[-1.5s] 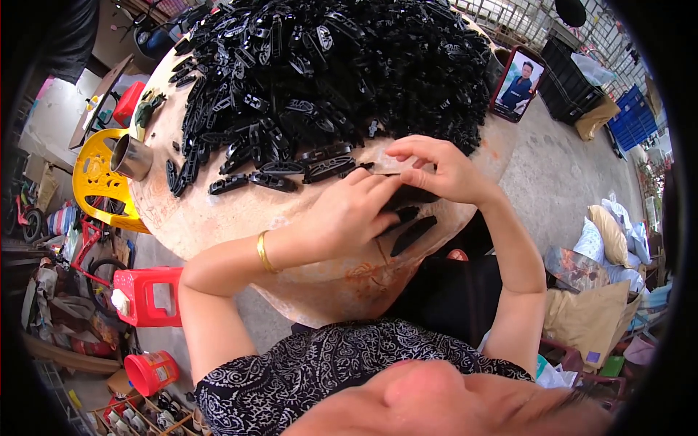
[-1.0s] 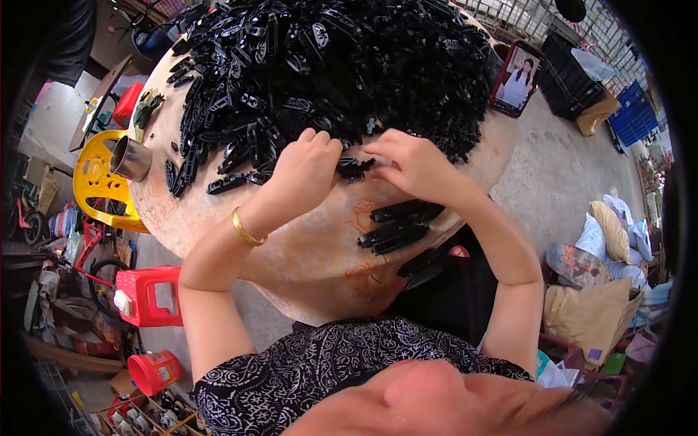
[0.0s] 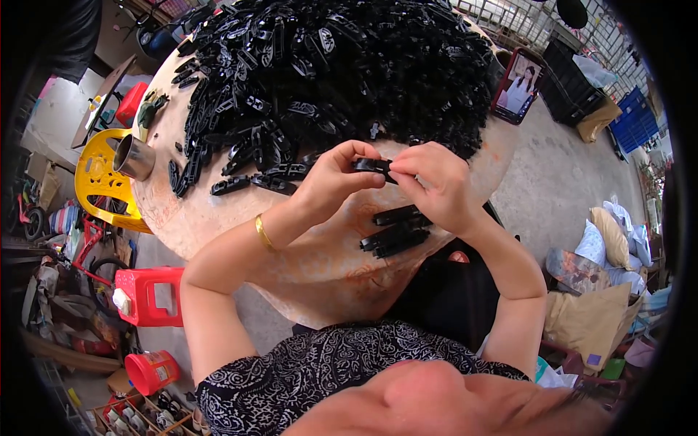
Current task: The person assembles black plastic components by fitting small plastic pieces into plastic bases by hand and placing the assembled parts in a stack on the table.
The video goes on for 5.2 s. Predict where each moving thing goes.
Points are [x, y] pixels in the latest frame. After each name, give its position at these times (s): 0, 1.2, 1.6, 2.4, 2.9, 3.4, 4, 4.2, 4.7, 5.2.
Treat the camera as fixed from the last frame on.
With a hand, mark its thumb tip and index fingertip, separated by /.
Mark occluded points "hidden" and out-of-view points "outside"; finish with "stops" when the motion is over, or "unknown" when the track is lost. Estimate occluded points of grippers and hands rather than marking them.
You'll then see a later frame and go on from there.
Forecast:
black plastic base: [374, 167] [386, 188] [395, 212] stops
black plastic base: [328, 154] [328, 154] [335, 150] [375, 176] [375, 170] [372, 185] [384, 182] [384, 189] stops
black plastic base: hidden hidden hidden hidden hidden hidden hidden hidden [332, 129] [359, 145]
small black plastic piece: hidden hidden [357, 179] [387, 177] [389, 169] [385, 176] hidden hidden hidden hidden
left hand: [379, 178]/[377, 155] [381, 204]/[392, 177] [329, 161]/[321, 145] [379, 187]/[378, 173] [378, 177]/[378, 163] [371, 161]/[390, 173] [377, 197]/[389, 170] [377, 203]/[389, 177] [326, 139]/[329, 118] [346, 126]/[357, 123]
right hand: [399, 173]/[398, 167] [399, 194]/[393, 169] [402, 202]/[401, 193] [399, 178]/[394, 171] [402, 175]/[399, 168] [404, 183]/[397, 178] [397, 186]/[392, 167] [397, 191]/[396, 174] [369, 142]/[378, 127] [393, 137]/[396, 133]

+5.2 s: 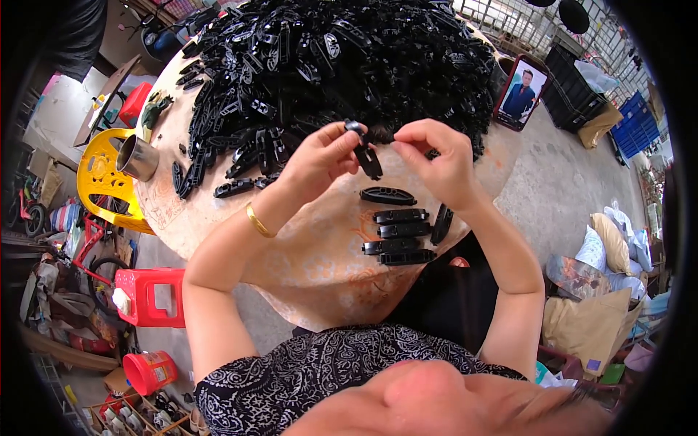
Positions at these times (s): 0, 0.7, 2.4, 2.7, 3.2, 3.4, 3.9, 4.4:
black plastic base: [363, 150] [368, 153] [381, 212] stops
black plastic base: hidden hidden [358, 137] [381, 161] [377, 165] [381, 172] [394, 202] [394, 202]
black plastic base: hidden hidden hidden hidden hidden hidden [323, 155] [335, 145]
left hand: [351, 132]/[361, 128] [368, 156]/[371, 138] [353, 142]/[351, 125] [381, 172]/[382, 156] [376, 172]/[378, 153] [380, 182]/[379, 159] [303, 163]/[315, 146] [330, 157]/[328, 142]
right hand: [397, 144]/[401, 139] [393, 170]/[391, 162] [407, 133]/[408, 127] [396, 167]/[400, 156] [390, 176]/[391, 159] [392, 183]/[390, 160] [381, 171]/[386, 167] [379, 141]/[383, 141]

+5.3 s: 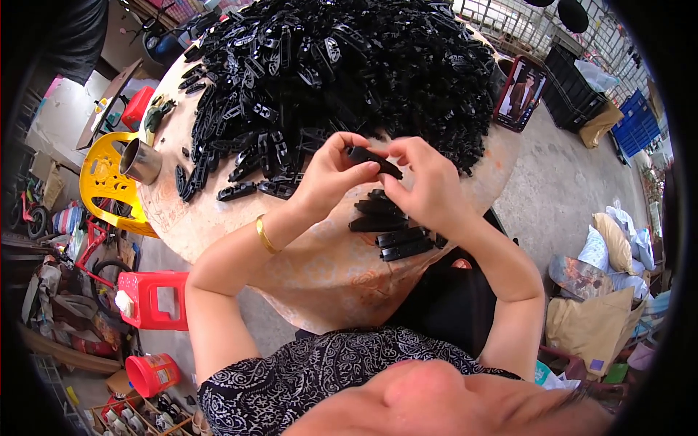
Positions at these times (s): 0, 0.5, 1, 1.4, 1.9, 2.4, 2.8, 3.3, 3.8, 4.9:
black plastic base: [374, 162] [382, 186] [389, 195] stops
black plastic base: hidden [336, 149] [341, 147] [362, 153] [380, 163] [374, 169] [378, 177] [386, 197] stops
black plastic base: hidden hidden hidden hidden [327, 152] [327, 152] [327, 152] [327, 152] [333, 154] [373, 160]
small black plastic piece: hidden hidden [379, 151] [394, 152] [390, 159] [386, 168] hidden hidden hidden hidden
small black plastic piece: hidden hidden hidden hidden hidden hidden hidden hidden [370, 142] [391, 151]
left hand: [372, 163]/[365, 144] [337, 156]/[335, 133] [333, 155]/[331, 147] [357, 142]/[370, 142] [371, 166]/[379, 149] [366, 152]/[380, 161] [379, 179]/[389, 175] [381, 213]/[390, 184] [318, 160]/[320, 141] [368, 152]/[378, 149]
right hand: [388, 173]/[386, 159] [393, 190]/[397, 179] [389, 154]/[390, 152] [396, 156]/[394, 147] [393, 168]/[401, 161] [405, 172]/[401, 163] [405, 187]/[394, 175] [401, 188]/[398, 174] [377, 148]/[385, 146] [397, 162]/[399, 156]

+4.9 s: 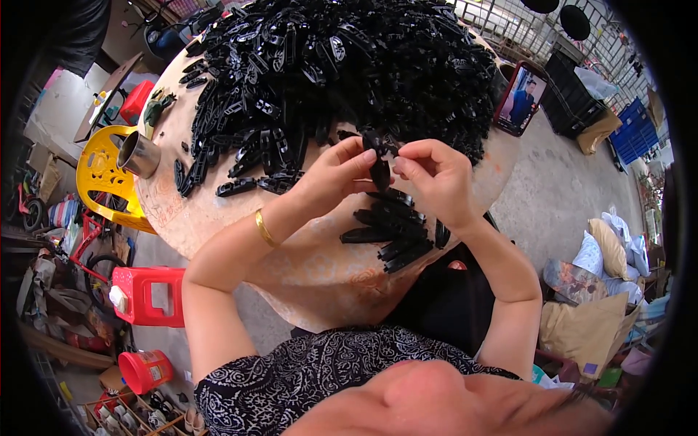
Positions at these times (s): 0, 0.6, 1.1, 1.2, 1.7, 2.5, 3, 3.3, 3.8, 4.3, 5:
black plastic base: [376, 159] [371, 185] [381, 175] [383, 175] [391, 208] [404, 207] stops
black plastic base: hidden hidden hidden hidden [335, 182] [389, 167] [387, 174] [390, 174] [389, 180] [389, 172] [383, 175]
small black plastic piece: [394, 152] [387, 173] hidden hidden hidden hidden hidden hidden hidden hidden hidden
small black plastic piece: hidden hidden hidden hidden hidden [415, 151] [411, 138] [391, 153] [404, 172] [402, 162] [392, 169]
left hand: [371, 151]/[381, 149] [378, 173]/[388, 176] [373, 195]/[383, 159] [351, 201]/[356, 147] [319, 194]/[293, 137] [374, 177]/[379, 161] [380, 184]/[382, 167] [387, 181]/[391, 164] [385, 191]/[393, 171] [385, 185]/[393, 165] [375, 154]/[394, 152]
right hand: [399, 162]/[401, 157] [406, 184]/[392, 175] [395, 183]/[393, 159] [395, 183]/[391, 162] [405, 206]/[403, 198] [416, 158]/[417, 149] [408, 147]/[417, 140] [399, 161]/[403, 154] [407, 175]/[405, 167] [408, 164]/[405, 149] [412, 175]/[403, 169]

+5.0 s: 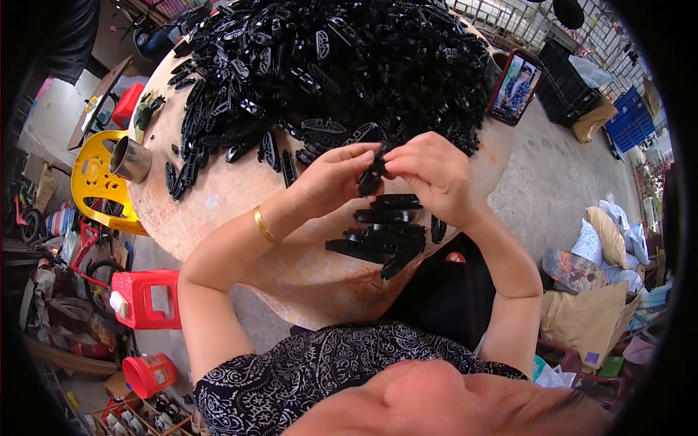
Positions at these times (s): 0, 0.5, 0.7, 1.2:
black plastic base: [374, 170] [379, 174] [381, 178] [402, 203]
left hand: [366, 149]/[385, 146] [382, 182]/[388, 170] [380, 194]/[386, 165] [388, 194]/[384, 172]
right hand: [404, 169]/[394, 163] [400, 179]/[393, 168] [397, 184]/[397, 163] [400, 165]/[402, 153]

